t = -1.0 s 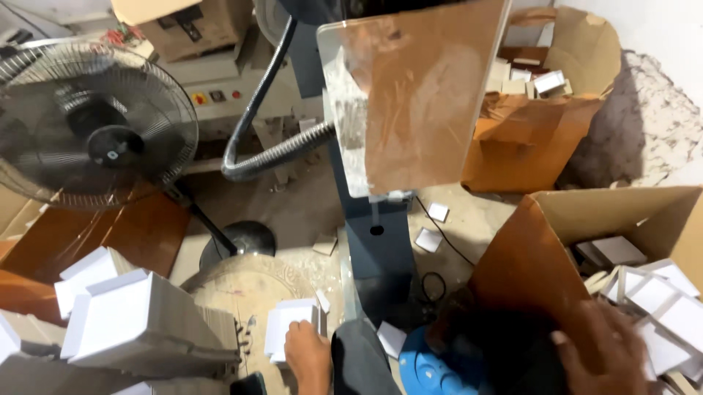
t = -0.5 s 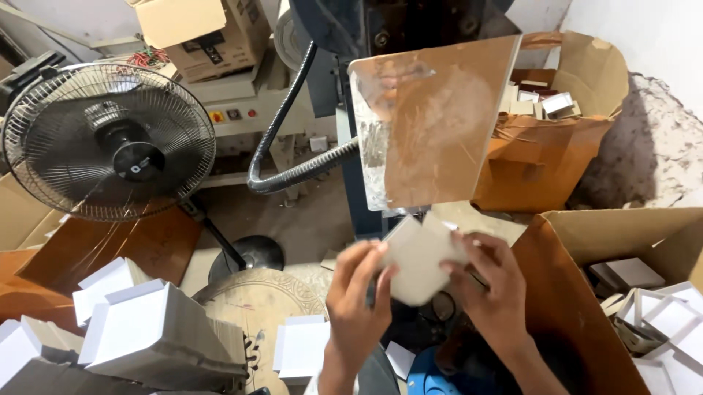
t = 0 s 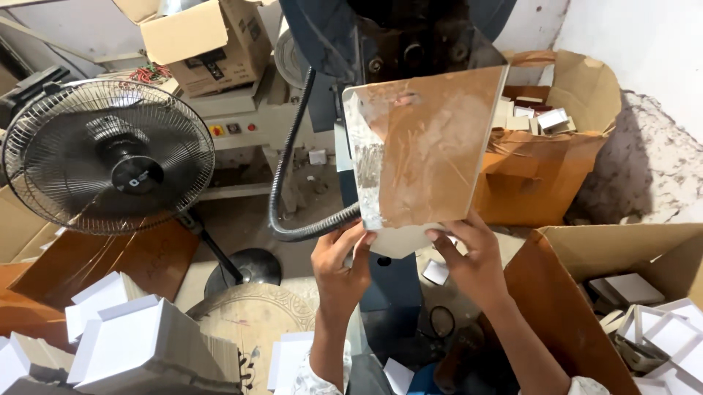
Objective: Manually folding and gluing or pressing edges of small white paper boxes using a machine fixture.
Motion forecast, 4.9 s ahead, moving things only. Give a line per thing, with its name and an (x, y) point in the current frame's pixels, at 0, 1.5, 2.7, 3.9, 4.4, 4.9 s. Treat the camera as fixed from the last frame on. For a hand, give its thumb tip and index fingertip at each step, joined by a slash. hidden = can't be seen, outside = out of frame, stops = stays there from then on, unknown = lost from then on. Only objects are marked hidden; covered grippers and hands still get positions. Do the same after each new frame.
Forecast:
small white paper box: (399, 233) (401, 241) (417, 346) hidden hidden hidden
small white paper box: (293, 363) (293, 363) (293, 363) (403, 362) (404, 248) (399, 240)
left hand: (369, 235)/(367, 224) (371, 244)/(374, 232) outside/(329, 275) (363, 348)/(360, 339) (368, 245)/(369, 232) (371, 243)/(371, 227)
right hand: (433, 235)/(433, 221) (429, 236)/(432, 219) (441, 391)/(440, 337) (422, 370)/(425, 321) (436, 242)/(443, 223) (431, 237)/(435, 224)

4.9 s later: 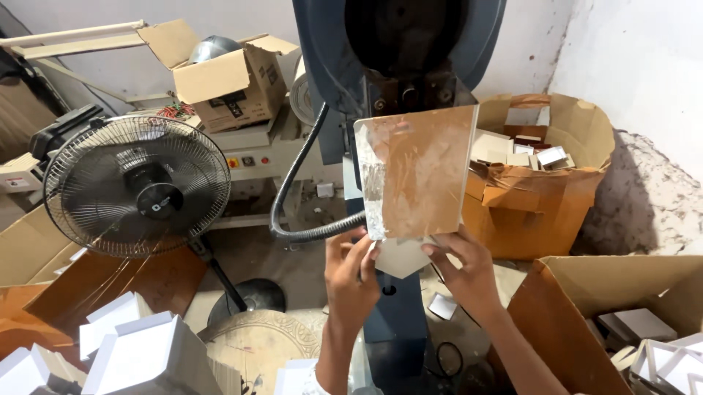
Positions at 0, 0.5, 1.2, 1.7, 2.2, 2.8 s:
small white paper box: (401, 252) (403, 254) (401, 254) (404, 250) (403, 254) (410, 329)
left hand: (375, 250)/(376, 236) (373, 253)/(376, 240) (371, 255)/(373, 239) (375, 258)/(378, 242) (393, 273)/(359, 232) (386, 388)/(358, 285)
right hand: (429, 249)/(433, 237) (435, 255)/(433, 236) (430, 257)/(431, 235) (429, 259)/(437, 232) (429, 260)/(432, 239) (438, 378)/(433, 343)

